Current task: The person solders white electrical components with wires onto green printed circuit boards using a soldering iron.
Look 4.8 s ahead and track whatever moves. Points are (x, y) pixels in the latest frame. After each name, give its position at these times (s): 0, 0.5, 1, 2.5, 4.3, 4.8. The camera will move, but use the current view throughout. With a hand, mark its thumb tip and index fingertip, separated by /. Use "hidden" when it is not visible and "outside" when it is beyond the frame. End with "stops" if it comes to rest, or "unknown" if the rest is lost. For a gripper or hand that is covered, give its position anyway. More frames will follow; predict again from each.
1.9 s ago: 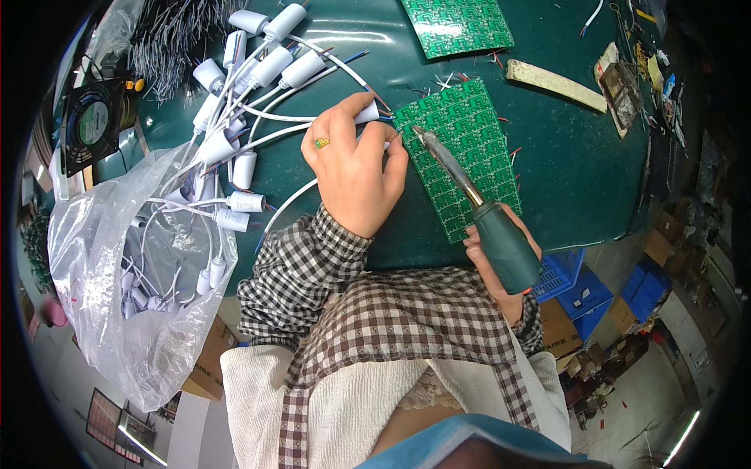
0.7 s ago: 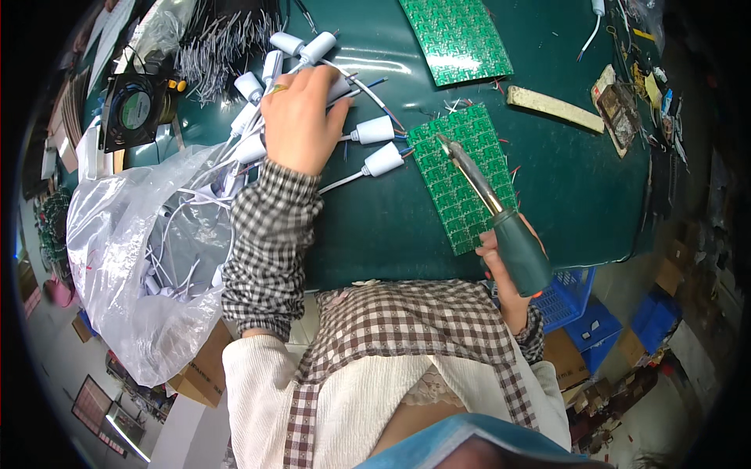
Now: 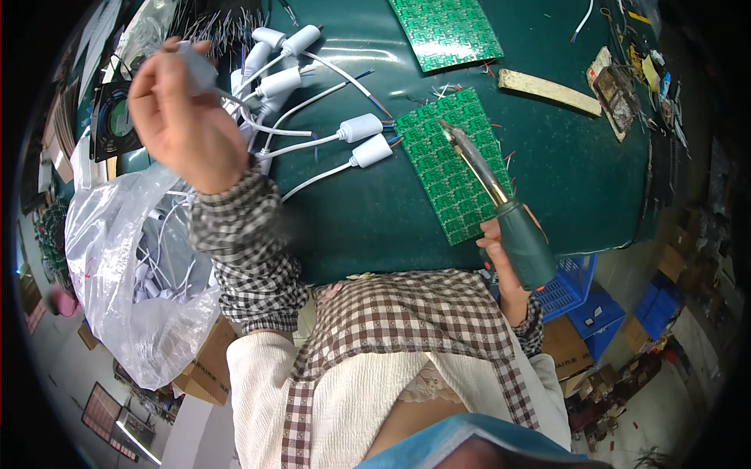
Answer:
green-handled soldering iron: (510, 211) (513, 213) (504, 225) (484, 232) (489, 231) (490, 229)
white lamp socket with cable: (196, 70) (375, 184) (385, 168) stops
left hand: (160, 66)/(158, 56) (396, 178)/(390, 165) (394, 160)/(389, 156) stops
right hand: (480, 243)/(511, 202) (477, 246)/(506, 202) (475, 255)/(505, 211) (456, 265)/(481, 225) stops

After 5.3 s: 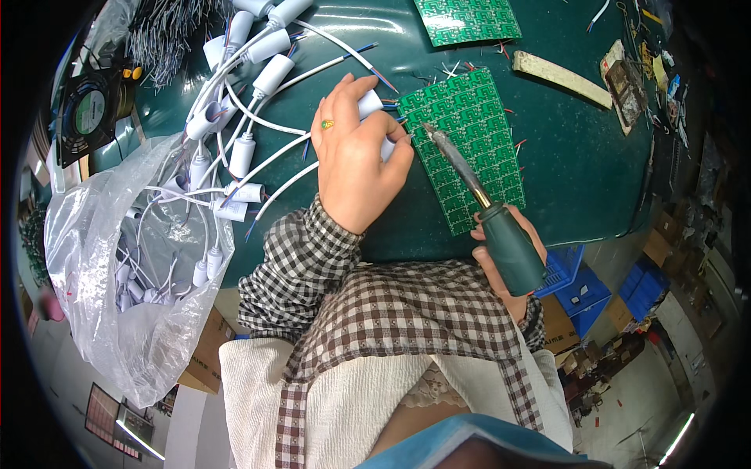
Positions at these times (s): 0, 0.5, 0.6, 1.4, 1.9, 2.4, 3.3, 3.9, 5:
green-handled soldering iron: (494, 215) (494, 214) (494, 214) (489, 214) (489, 215) (493, 215) (498, 212) (506, 208) (521, 207)
white lamp socket with cable: (291, 8) (291, 8) (291, 8) (291, 8) (291, 8) (291, 8) (291, 8) (291, 8) (303, 60)
left hand: (398, 140)/(393, 137) (403, 135)/(397, 133) (402, 136)/(397, 132) (402, 133)/(394, 128) (401, 134)/(393, 129) (402, 134)/(394, 129) (398, 132)/(391, 128) (386, 130)/(384, 105) (349, 80)/(345, 16)
right hand: (459, 251)/(490, 207) (460, 252)/(492, 208) (459, 253)/(492, 208) (457, 251)/(486, 209) (457, 252)/(485, 209) (461, 250)/(490, 210) (463, 245)/(494, 206) (471, 237)/(506, 198) (485, 236)/(519, 196)

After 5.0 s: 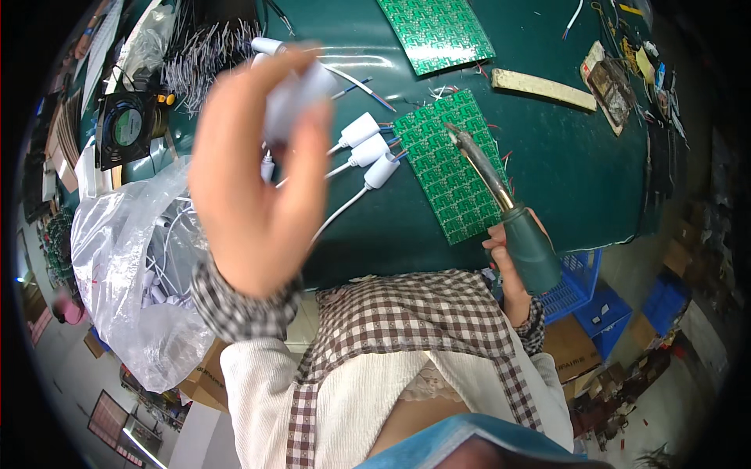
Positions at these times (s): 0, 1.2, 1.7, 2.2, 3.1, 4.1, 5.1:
green-handled soldering iron: (515, 216) (514, 222) (515, 222) (516, 229) (493, 237) (484, 234) (491, 237)
white lamp socket with cable: (381, 171) (360, 164) (354, 162) (384, 177) stops
white lamp socket with cable: (296, 100) (378, 146) stops
left hand: (330, 112)/(321, 64) (337, 171)/(356, 140) (365, 172)/(358, 145) (391, 184)/(384, 164) (395, 185)/(391, 170) stops
right hand: (482, 247)/(513, 206) (477, 253)/(508, 211) (479, 253)/(508, 212) (480, 259)/(508, 218) (463, 271)/(490, 232) stops

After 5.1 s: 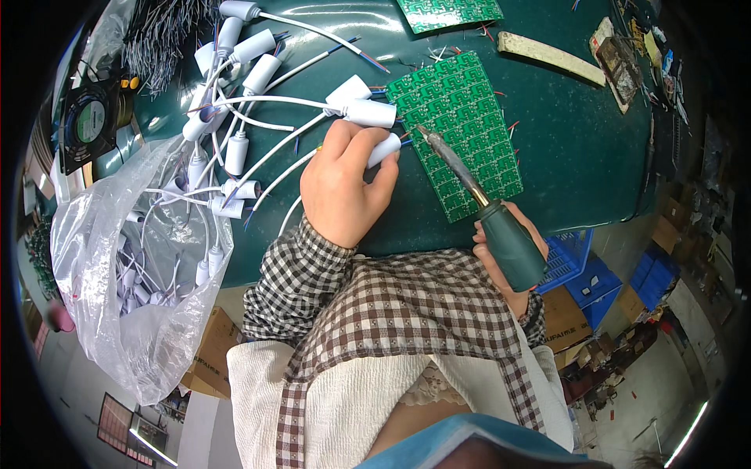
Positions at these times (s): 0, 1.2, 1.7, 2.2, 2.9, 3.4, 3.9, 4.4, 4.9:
green-handled soldering iron: (493, 212) (494, 214) (492, 213) (489, 214) (491, 214) (492, 214) (498, 210) (505, 206) (511, 204)
left hand: (390, 154)/(384, 137) (398, 147)/(379, 136) (400, 144)/(379, 136) (400, 145)/(380, 137) (400, 145)/(380, 137) (399, 146)/(380, 137) (399, 146)/(380, 137) (398, 147)/(379, 137) (363, 174)/(349, 138)
right hand: (460, 246)/(490, 205) (464, 248)/(492, 205) (461, 250)/(491, 207) (459, 249)/(485, 210) (460, 248)/(486, 208) (462, 248)/(489, 207) (467, 246)/(494, 204) (472, 239)/(499, 200) (479, 237)/(508, 196)

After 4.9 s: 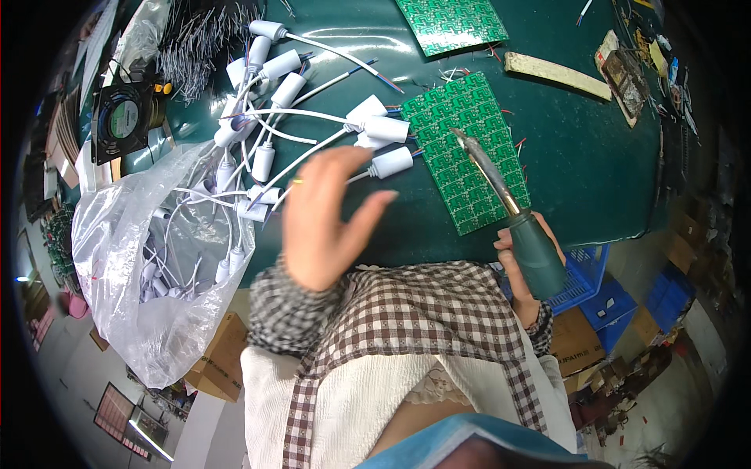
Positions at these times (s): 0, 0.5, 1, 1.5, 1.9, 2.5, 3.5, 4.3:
green-handled soldering iron: (521, 219) (534, 221) (541, 218) (566, 215) (560, 219) (544, 226) (513, 237) (508, 235)
white lamp socket with cable: (266, 29) (266, 29) (266, 29) (426, 196) (417, 185) hidden hidden hidden
left hand: (380, 186)/(368, 151) (306, 74)/(297, 59) (321, 54)/(333, 40) (354, 231)/(355, 227) (343, 267)/(338, 221) (417, 181)/(421, 172) (416, 166)/(412, 161) (415, 174)/(414, 162)
right hand: (489, 251)/(518, 212) (498, 249)/(529, 210) (508, 245)/(538, 207) (543, 241)/(538, 226) (536, 245)/(533, 228) (505, 253)/(534, 212) (484, 268)/(510, 231) (479, 267)/(505, 229)

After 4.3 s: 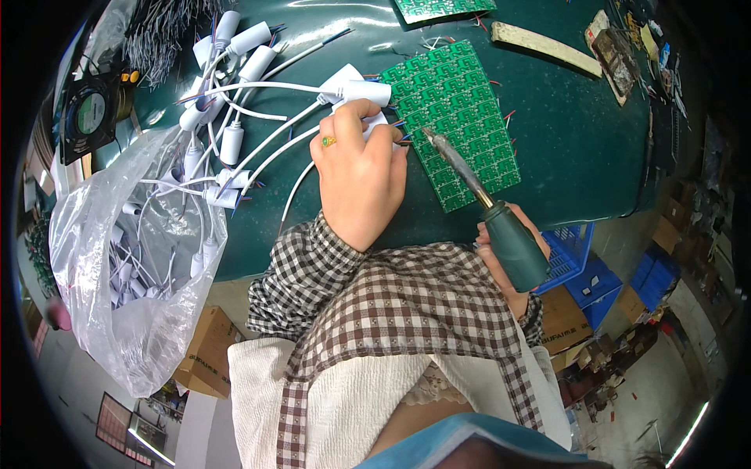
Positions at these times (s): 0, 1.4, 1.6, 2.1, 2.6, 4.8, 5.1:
green-handled soldering iron: (496, 212) (514, 200) (516, 205) (517, 208) (499, 215) stops
white lamp socket with cable: (374, 123) (404, 110) stops
left hand: (397, 150)/(395, 136) (380, 129)/(382, 117) (375, 113)/(369, 101) (393, 150)/(392, 141) (399, 143)/(392, 135) stops
right hand: (467, 247)/(494, 207) (482, 230)/(511, 190) (484, 233)/(513, 193) (485, 238)/(515, 197) (468, 250)/(493, 209) stops

